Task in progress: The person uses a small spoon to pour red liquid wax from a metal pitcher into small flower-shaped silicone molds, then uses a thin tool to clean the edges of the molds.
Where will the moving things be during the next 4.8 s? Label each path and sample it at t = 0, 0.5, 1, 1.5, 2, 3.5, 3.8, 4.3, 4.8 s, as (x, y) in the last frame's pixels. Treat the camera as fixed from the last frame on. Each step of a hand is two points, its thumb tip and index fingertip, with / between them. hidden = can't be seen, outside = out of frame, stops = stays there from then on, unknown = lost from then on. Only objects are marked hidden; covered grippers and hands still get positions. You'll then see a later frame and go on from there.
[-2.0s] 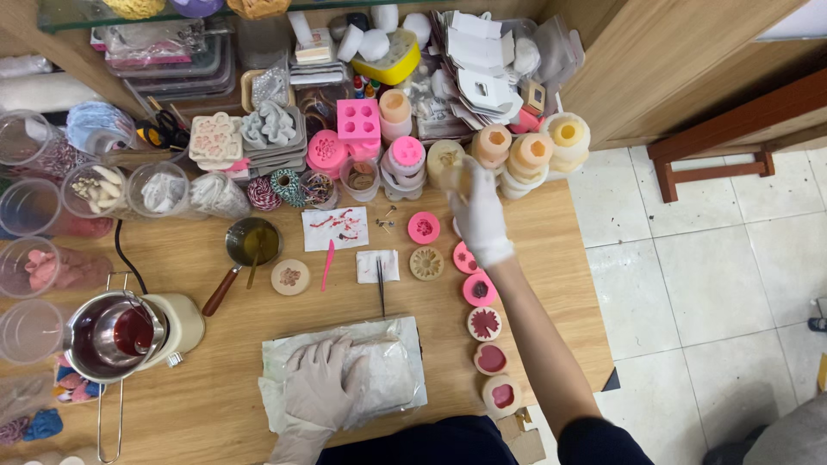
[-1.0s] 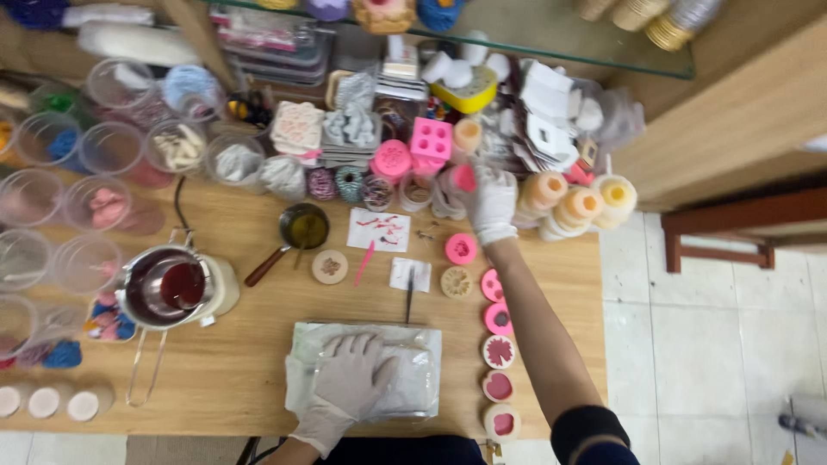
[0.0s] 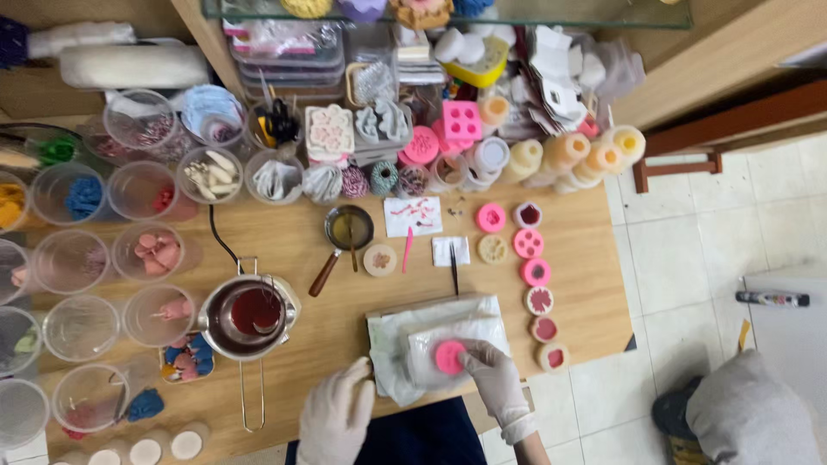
round pink silicone mold: (450, 357) (465, 366) (473, 407) stops
steel wax pitcher with wire handle: (247, 315) (247, 315) (259, 297) (329, 330) (450, 374) (443, 363) (441, 360) (428, 351) (420, 349)
small metal spoon: (261, 325) (261, 325) (261, 325) (338, 363) (460, 394) (456, 369) (456, 366) (471, 364) (478, 362)
left hand: (370, 385)/(362, 362) (252, 377)/(203, 368) (250, 365)/(269, 353) (304, 401)/(332, 404) (403, 443)/(422, 453) (395, 445)/(401, 441) (394, 437)/(399, 438) (391, 419)/(393, 423) (384, 412)/(382, 417)
right hand: (461, 354)/(459, 343) (473, 362)/(482, 344) (477, 443)/(475, 424) (457, 423)/(468, 385) (476, 379)/(483, 358) (482, 364)/(482, 364) (495, 359)/(492, 358) (514, 360)/(513, 359) (512, 361)/(511, 359)

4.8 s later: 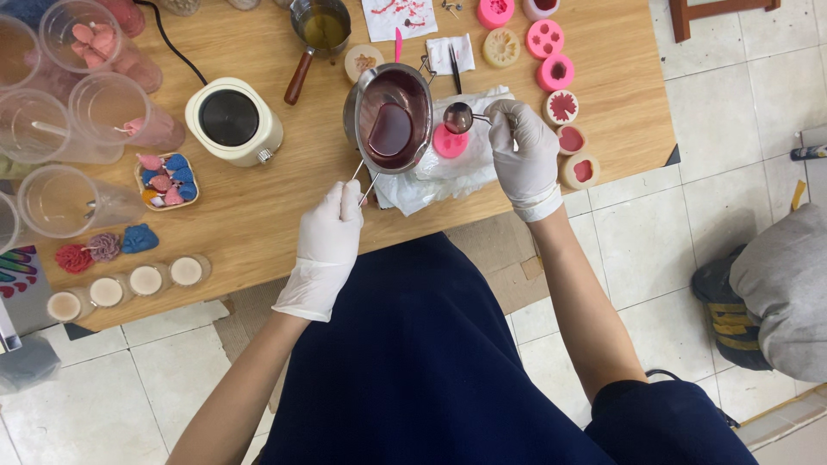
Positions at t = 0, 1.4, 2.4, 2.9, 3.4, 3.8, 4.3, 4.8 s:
steel wax pitcher with wire handle: (392, 119) (393, 121) (409, 121) (398, 124) (391, 123) stops
small metal spoon: (459, 118) (462, 117) (419, 116) (441, 111) (460, 116) stops
left hand: (354, 183)/(357, 202) (356, 187)/(355, 202) (370, 197)/(367, 199) (363, 192)/(362, 201) (355, 190)/(353, 203) stops
right hand: (498, 114)/(497, 108) (495, 124)/(490, 122) (449, 115)/(450, 112) (494, 98)/(488, 97) (500, 113)/(499, 109) (485, 125)/(481, 122) (479, 132)/(473, 126) (477, 133)/(470, 128)

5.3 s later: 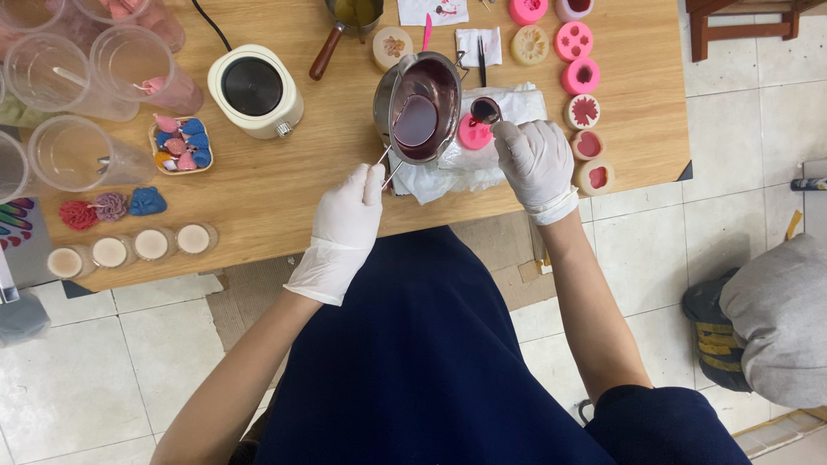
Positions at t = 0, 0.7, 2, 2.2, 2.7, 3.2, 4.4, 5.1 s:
steel wax pitcher with wire handle: (420, 108) (421, 109) (436, 111) (437, 112) (428, 111) (422, 111) stops
small metal spoon: (485, 110) (488, 108) (450, 107) (449, 110) (474, 106) (486, 110) stops
right hand: (504, 132)/(497, 125) (515, 125)/(510, 121) (484, 114)/(484, 106) (482, 114)/(481, 106) (530, 101)/(528, 95) (517, 118)/(518, 115) (503, 138)/(492, 130) (509, 136)/(498, 129)

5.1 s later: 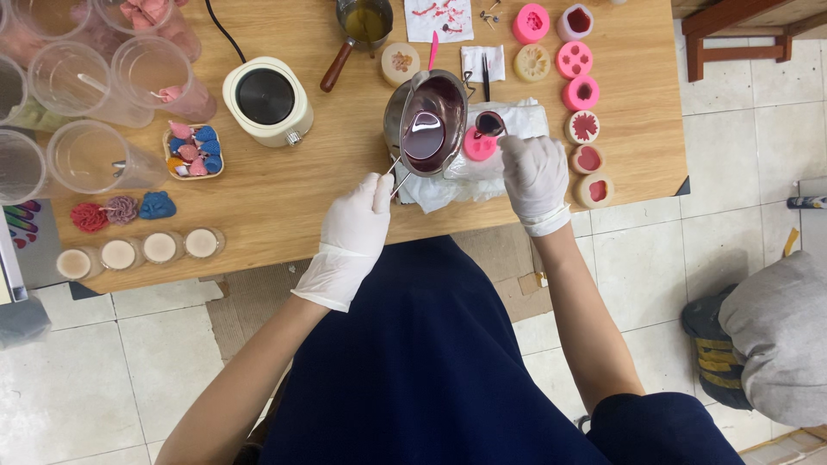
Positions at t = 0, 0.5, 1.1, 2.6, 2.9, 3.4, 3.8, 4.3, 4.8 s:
steel wax pitcher with wire handle: (428, 123) (443, 126) (449, 128) (432, 125) (430, 127) (429, 127) (430, 124) (446, 126) (455, 128)
small metal spoon: (488, 124) (459, 117) (462, 119) (488, 118) (492, 121) (491, 121) (491, 114) (465, 117) (466, 126)
left hand: (389, 181)/(381, 194) (398, 187)/(389, 191) (404, 189)/(395, 193) (392, 183)/(384, 192) (391, 183)/(382, 194) (392, 183)/(382, 193) (391, 181)/(383, 192) (399, 187)/(394, 193) (405, 194)/(398, 196)
right hand: (514, 146)/(504, 140) (493, 126)/(493, 119) (489, 129)/(490, 121) (539, 115)/(538, 112) (530, 126)/(530, 120) (517, 136)/(516, 130) (555, 111)/(552, 105) (512, 112)/(512, 107) (511, 121)/(511, 114)

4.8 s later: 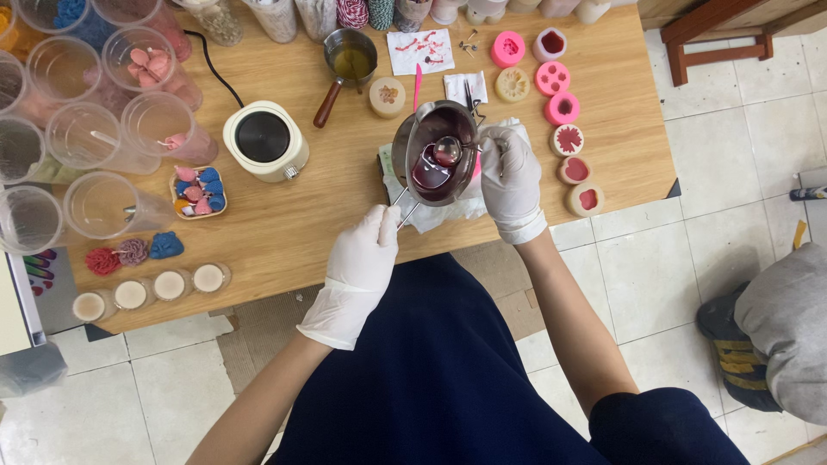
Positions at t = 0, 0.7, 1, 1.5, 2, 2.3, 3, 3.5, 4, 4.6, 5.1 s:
steel wax pitcher with wire handle: (437, 152) (414, 148) (412, 149) (410, 150) (411, 150) stops
small metal spoon: (447, 150) (473, 152) (474, 154) (470, 151) (471, 152) (470, 152) (471, 152) (468, 153) (469, 154) (469, 154) (457, 139)
left hand: (396, 219)/(390, 220) (376, 204)/(375, 218) stops
right hand: (489, 141)/(488, 135) (528, 139)/(523, 139) (522, 145)/(519, 142) (508, 150)/(507, 145) (497, 155)/(497, 153) (494, 159)/(492, 156) (494, 158)/(491, 155) (485, 167)/(479, 161) (487, 169)/(477, 164) (488, 173)/(477, 167) (514, 128)/(510, 126)

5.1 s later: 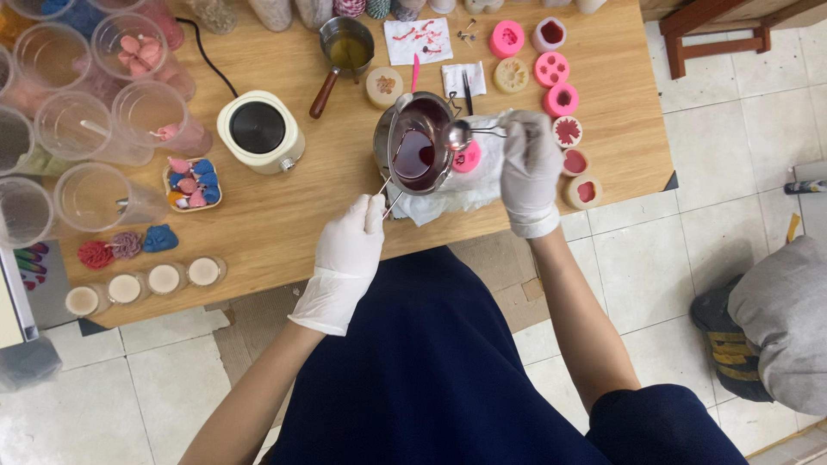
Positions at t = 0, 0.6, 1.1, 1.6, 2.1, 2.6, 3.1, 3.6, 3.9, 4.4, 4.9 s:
steel wax pitcher with wire handle: (416, 142) (438, 149) (430, 145) (426, 141) (425, 141) (401, 133) stops
small metal spoon: (457, 134) (447, 139) (447, 136) (446, 127) (450, 137) (481, 140) (483, 141) (484, 140) (483, 140) stops
left hand: (378, 202)/(376, 213) (394, 215)/(389, 212) (387, 207)/(382, 215) (380, 204)/(383, 211) (381, 201)/(379, 212) (364, 192)/(363, 203) stops
right hand: (515, 123)/(511, 121) (478, 138)/(478, 130) (484, 126)/(484, 121) (496, 98)/(493, 96) (498, 109)/(496, 108) (530, 126)/(528, 124) (523, 132)/(522, 129) (511, 139)/(510, 137) (503, 142)/(502, 140) (493, 154)/(488, 148) (496, 156)/(487, 147)

